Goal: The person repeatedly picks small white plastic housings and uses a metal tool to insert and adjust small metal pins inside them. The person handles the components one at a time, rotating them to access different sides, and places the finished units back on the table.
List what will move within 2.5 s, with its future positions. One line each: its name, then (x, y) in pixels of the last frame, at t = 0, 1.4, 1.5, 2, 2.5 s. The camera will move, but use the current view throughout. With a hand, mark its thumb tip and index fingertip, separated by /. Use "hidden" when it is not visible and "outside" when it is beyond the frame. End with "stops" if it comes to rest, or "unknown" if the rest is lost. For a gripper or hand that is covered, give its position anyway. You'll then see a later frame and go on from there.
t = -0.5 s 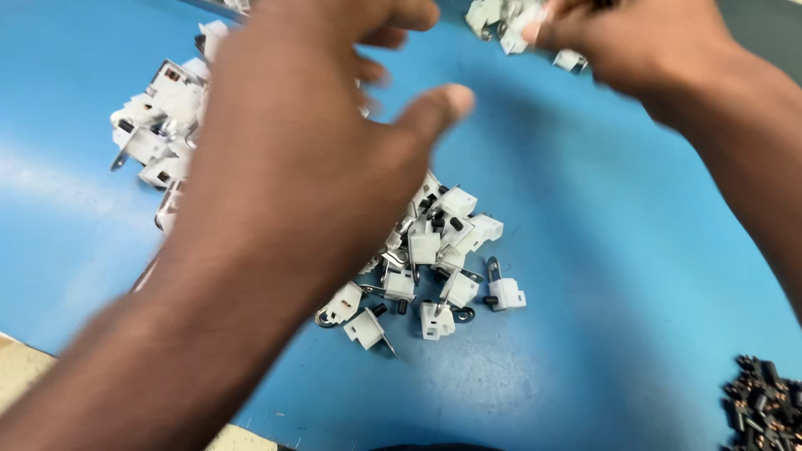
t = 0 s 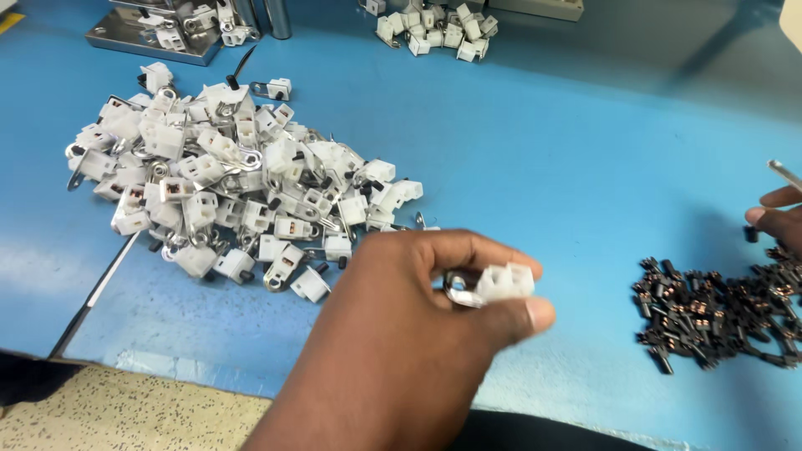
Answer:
metal tweezers: (787, 174) (554, 56) (542, 55) (516, 37) (564, 101)
white plastic housing with metal ring terminal: (499, 284) (444, 206) (445, 206) (289, 100) hidden
left hand: (542, 315)/(517, 296) (477, 231)/(454, 231) (475, 229)/(449, 228) (303, 119)/(298, 93) (306, 119)/(292, 58)
right hand: (719, 227)/(724, 231) (557, 19)/(524, 17) (508, 32)/(483, 29) (499, 72)/(501, 65) (531, 113)/(535, 119)

